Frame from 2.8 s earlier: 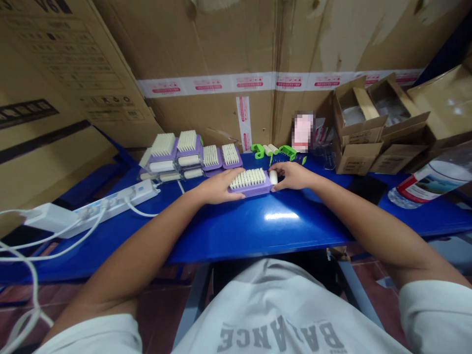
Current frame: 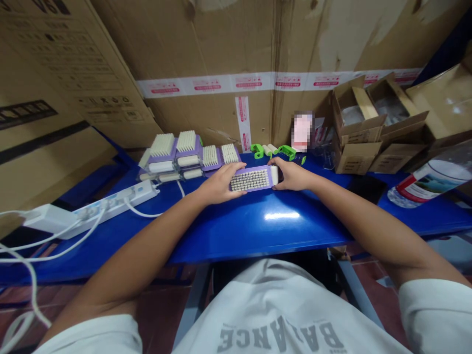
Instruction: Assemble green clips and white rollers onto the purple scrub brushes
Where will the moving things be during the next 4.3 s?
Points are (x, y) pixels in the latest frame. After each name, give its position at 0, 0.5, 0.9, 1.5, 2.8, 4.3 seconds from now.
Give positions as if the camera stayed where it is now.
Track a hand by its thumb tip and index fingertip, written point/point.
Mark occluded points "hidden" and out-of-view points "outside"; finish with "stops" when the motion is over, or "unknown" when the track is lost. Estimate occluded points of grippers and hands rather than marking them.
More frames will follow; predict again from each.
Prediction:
left hand: (245, 193)/(246, 166) (246, 200)/(248, 171) (245, 190)/(246, 169) (242, 183)/(246, 171) (244, 185)/(242, 174) (244, 190)/(246, 174)
right hand: (274, 189)/(266, 169) (270, 186)/(264, 173) (271, 188)/(263, 180) (275, 187)/(266, 178) (274, 176)/(268, 174) (276, 180)/(271, 177)

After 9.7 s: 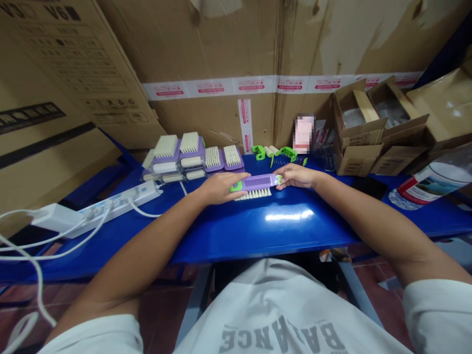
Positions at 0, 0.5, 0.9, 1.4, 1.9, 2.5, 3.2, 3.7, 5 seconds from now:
purple scrub brush with green clips and white roller: (256, 185) (255, 185) (248, 186) (241, 188) (238, 189) (239, 187) (238, 187) (239, 187) (242, 180)
left hand: (245, 193)/(248, 176) (244, 192)/(248, 176) (246, 191)/(249, 176) (254, 194)/(253, 181) (258, 194)/(259, 183) (260, 194)/(260, 184) (260, 193)/(260, 183) (260, 194)/(259, 184) (248, 181)/(246, 169)
right hand: (279, 184)/(272, 180) (279, 183)/(272, 180) (268, 187)/(265, 181) (264, 194)/(257, 185) (263, 195)/(256, 186) (264, 194)/(256, 186) (264, 193)/(256, 186) (263, 193)/(255, 186) (263, 182)/(260, 176)

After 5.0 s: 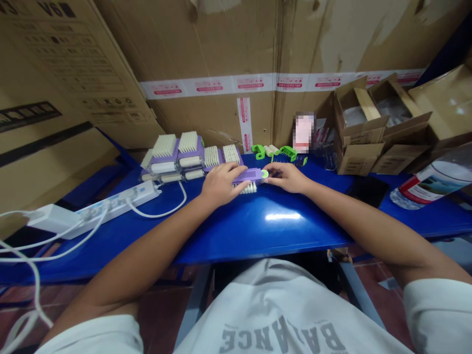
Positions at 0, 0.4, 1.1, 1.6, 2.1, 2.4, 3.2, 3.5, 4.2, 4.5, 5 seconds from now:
left hand: (248, 180)/(246, 169) (251, 196)/(249, 167) (247, 193)/(249, 169) (247, 194)/(249, 169) (248, 194)/(249, 169) stops

